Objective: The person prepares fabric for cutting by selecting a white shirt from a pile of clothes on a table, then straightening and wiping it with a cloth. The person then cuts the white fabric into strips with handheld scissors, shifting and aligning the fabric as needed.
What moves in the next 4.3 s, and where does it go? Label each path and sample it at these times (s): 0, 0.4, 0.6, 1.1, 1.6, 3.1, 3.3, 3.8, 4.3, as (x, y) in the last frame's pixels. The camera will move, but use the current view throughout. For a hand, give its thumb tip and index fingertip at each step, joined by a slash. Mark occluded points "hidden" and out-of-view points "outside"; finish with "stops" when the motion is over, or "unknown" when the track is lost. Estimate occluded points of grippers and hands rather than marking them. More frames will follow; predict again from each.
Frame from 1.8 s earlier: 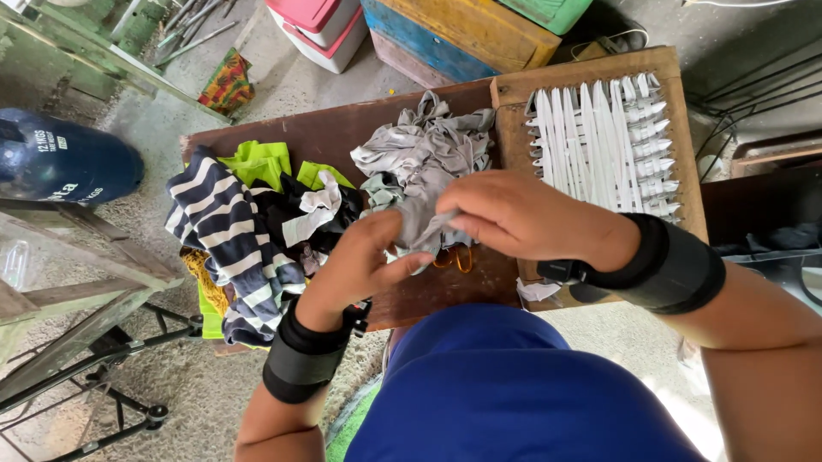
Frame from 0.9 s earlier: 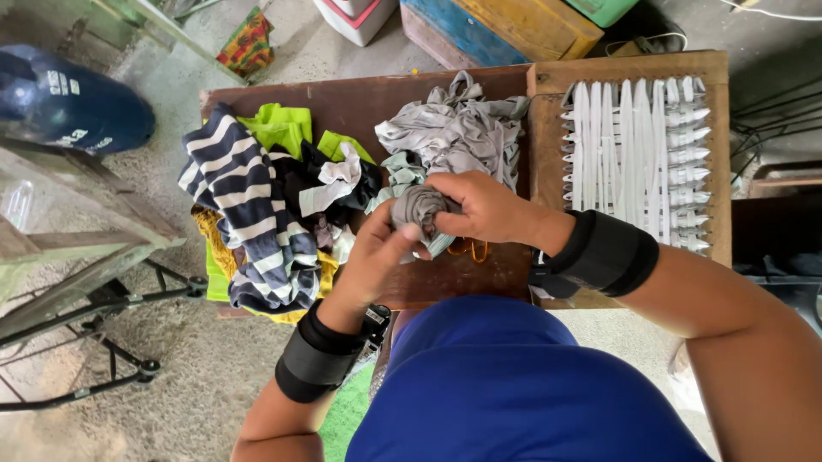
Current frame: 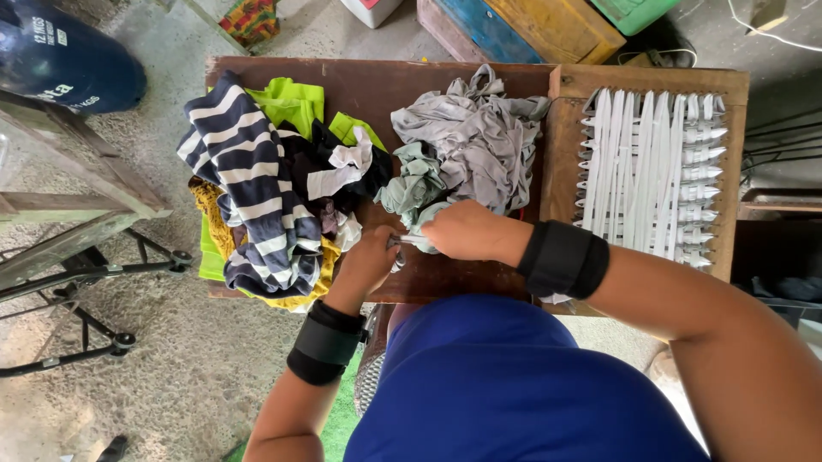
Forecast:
rolled grey fabric strip: (401, 249) (388, 235) (381, 228) (381, 228) (381, 228) (381, 228) (381, 228) (381, 228) hidden
long grey fabric strip: hidden hidden hidden (478, 174) (526, 193) hidden (671, 177) (532, 205) (498, 184)
left hand: (398, 248)/(392, 233) (419, 242)/(406, 196) (426, 218)/(425, 206) (434, 199)/(449, 195) (489, 226)/(502, 201) (481, 228)/(485, 218) (494, 219)/(497, 207) (502, 220)/(498, 200) (461, 189)/(464, 177)
right hand: (436, 240)/(445, 238) (431, 225)/(439, 225) (447, 216)/(451, 211) (502, 185)/(499, 176) (568, 164)/(543, 166) unknown

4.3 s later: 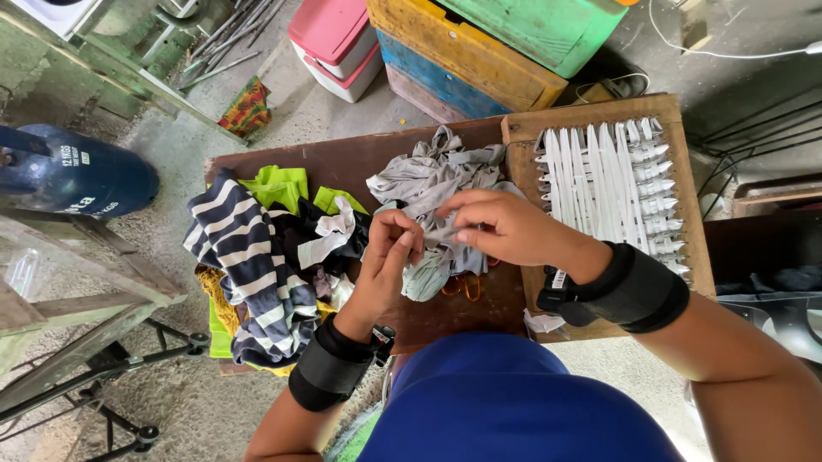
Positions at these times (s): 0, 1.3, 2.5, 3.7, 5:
long grey fabric strip: (439, 228) (425, 230) (422, 235) (422, 225) (445, 231)
left hand: (409, 238)/(410, 227) (413, 240)/(401, 200) (407, 240)/(408, 229) (415, 255)/(420, 241) (440, 245)/(437, 234)
right hand: (460, 235)/(458, 229) (435, 236)/(412, 224) (443, 235)/(436, 219) (435, 236)/(434, 233) (451, 244)/(454, 238)

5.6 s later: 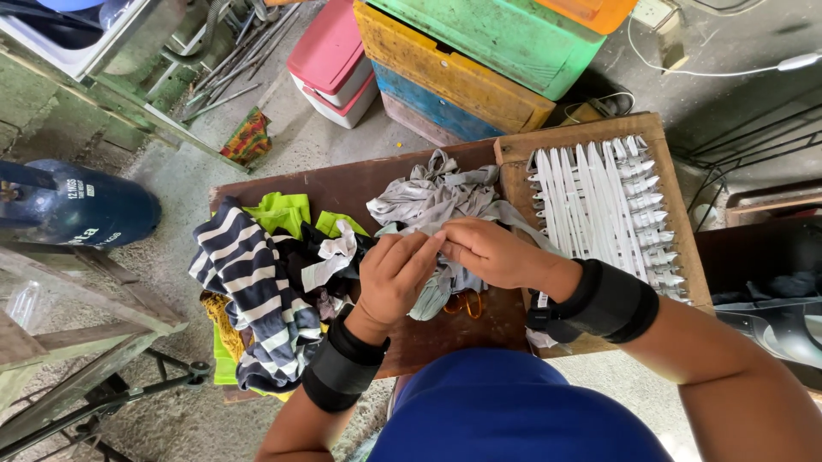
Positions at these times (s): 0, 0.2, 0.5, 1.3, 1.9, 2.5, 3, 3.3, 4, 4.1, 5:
long grey fabric strip: (442, 239) (442, 239) (444, 238) (441, 238) (443, 247) (451, 270) (480, 250) (485, 249) (475, 251) (474, 251) (484, 245)
left hand: (432, 248)/(437, 232) (431, 243)/(434, 228) (438, 241)/(436, 230) (442, 254)/(432, 238) (425, 253)/(419, 249) (467, 295)/(457, 242) (463, 301)/(447, 290) (465, 299)/(452, 265) (457, 286)/(458, 274) (454, 302)/(456, 292) (353, 280)/(351, 273)
right hand: (442, 248)/(454, 247) (446, 248)/(452, 241) (449, 240)/(447, 230) (453, 242)/(443, 239) (459, 236)/(463, 234) (466, 275)/(465, 263) (487, 293)/(503, 281) (496, 286)/(506, 274) (464, 295)/(486, 274) (470, 307)/(496, 288) (615, 229)/(616, 223)

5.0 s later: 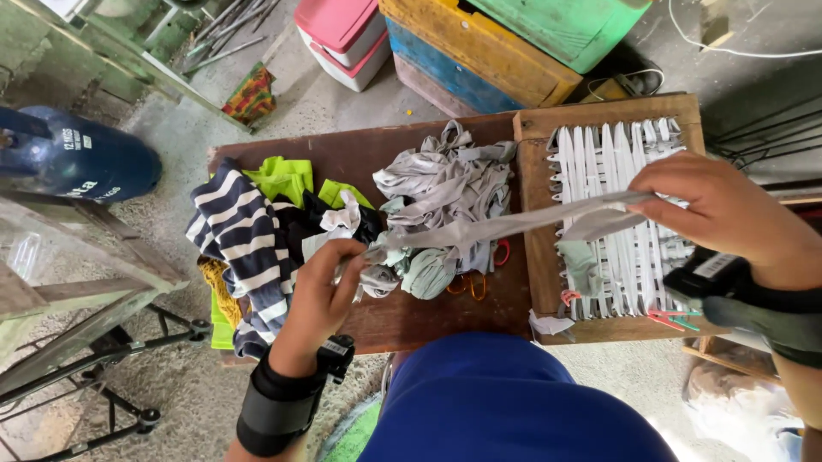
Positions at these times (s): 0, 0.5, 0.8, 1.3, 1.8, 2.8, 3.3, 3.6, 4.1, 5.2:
long grey fabric strip: (495, 227) (507, 201) (509, 201) (459, 262) (438, 246) (425, 265) hidden hidden hidden hidden
grey fabric piece with a wide end: hidden hidden hidden hidden hidden hidden (404, 247) (413, 231) (398, 231) (423, 224)
left hand: (356, 259)/(354, 251) (305, 264)/(304, 264) (322, 261)/(318, 260) (465, 291)/(456, 247) (295, 268)/(292, 278) (444, 274)/(435, 237) (393, 258)/(404, 260) (429, 255)/(417, 221) (358, 235)/(358, 217) (157, 259)/(158, 262)
right hand: (635, 216)/(636, 209) (710, 142)/(704, 154) (689, 148)/(673, 155) (476, 269)/(468, 255) (590, 233)/(576, 229) (439, 264)/(434, 257) (471, 256)/(449, 253) (457, 239)/(435, 235) (481, 254)/(475, 247) (728, 202)/(722, 198)

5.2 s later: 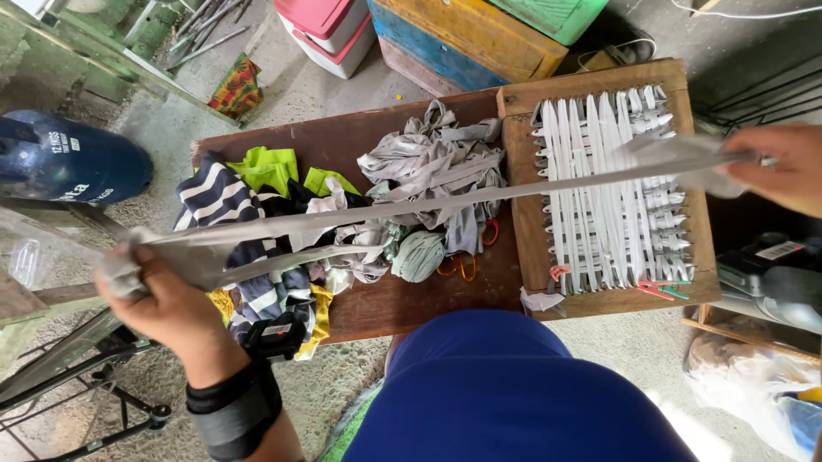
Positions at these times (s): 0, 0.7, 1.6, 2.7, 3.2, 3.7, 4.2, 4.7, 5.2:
grey fabric piece with a wide end: (411, 208) (479, 182) (457, 172) (414, 175) (409, 175) (405, 162) (391, 160) (404, 175) (422, 183)
red-handled scissors: (489, 232) (489, 232) (489, 232) (489, 232) (490, 236) (482, 239) (472, 242) (551, 211) (580, 222)
left hand: (142, 250)/(143, 254) (327, 213)/(326, 199) (371, 226)/(367, 211) (331, 204)/(336, 192) (313, 195)/(320, 189) (311, 200)/(318, 194) (314, 198)/(317, 195) (311, 210)/(316, 202) (313, 212)/(319, 223)
right hand: (724, 175)/(718, 172) (663, 169)/(632, 151) (554, 226)/(545, 208) (485, 254)/(483, 227) (497, 260)/(490, 258) (489, 234)/(492, 237) (485, 236)/(495, 232) (560, 231)/(565, 225) (594, 249)/(602, 242)

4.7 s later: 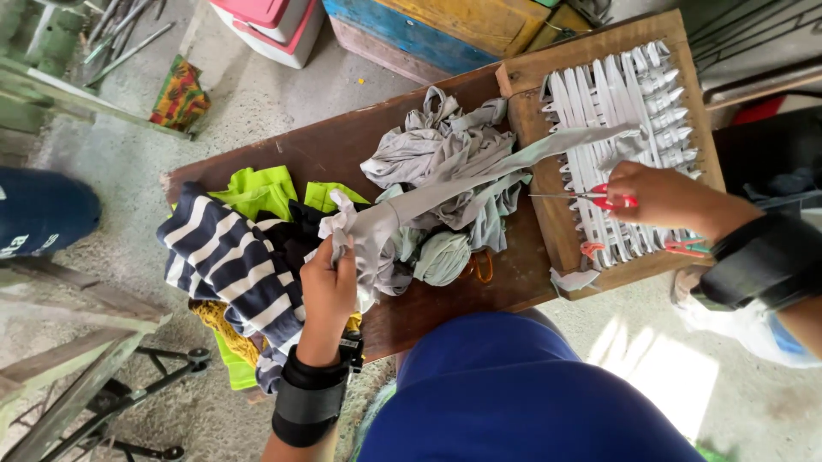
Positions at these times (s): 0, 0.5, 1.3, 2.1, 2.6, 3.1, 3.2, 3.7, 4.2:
grey fabric piece with a wide end: (443, 190) (460, 193) (457, 202) (460, 221) (449, 242) (457, 240) (457, 241) (469, 252) (508, 247)
red-handled scissors: (596, 196) (627, 202) (518, 239) (497, 244) (509, 251) (512, 253) (512, 253) (528, 249) (543, 250)
left hand: (349, 248)/(350, 238) (350, 250)/(358, 260) (379, 253)/(391, 256) (402, 270)/(414, 269) (394, 269)/(398, 259) (451, 296)/(413, 230) (450, 297)/(410, 229) (454, 283)/(429, 230) (481, 266)/(462, 250)
right hand: (611, 217)/(612, 208) (650, 229)/(655, 219) (541, 254)/(508, 225) (521, 262)/(472, 232) (536, 260)/(491, 247) (535, 268)/(495, 254) (535, 272)/(493, 255) (551, 271)/(512, 252) (566, 273)/(526, 249)

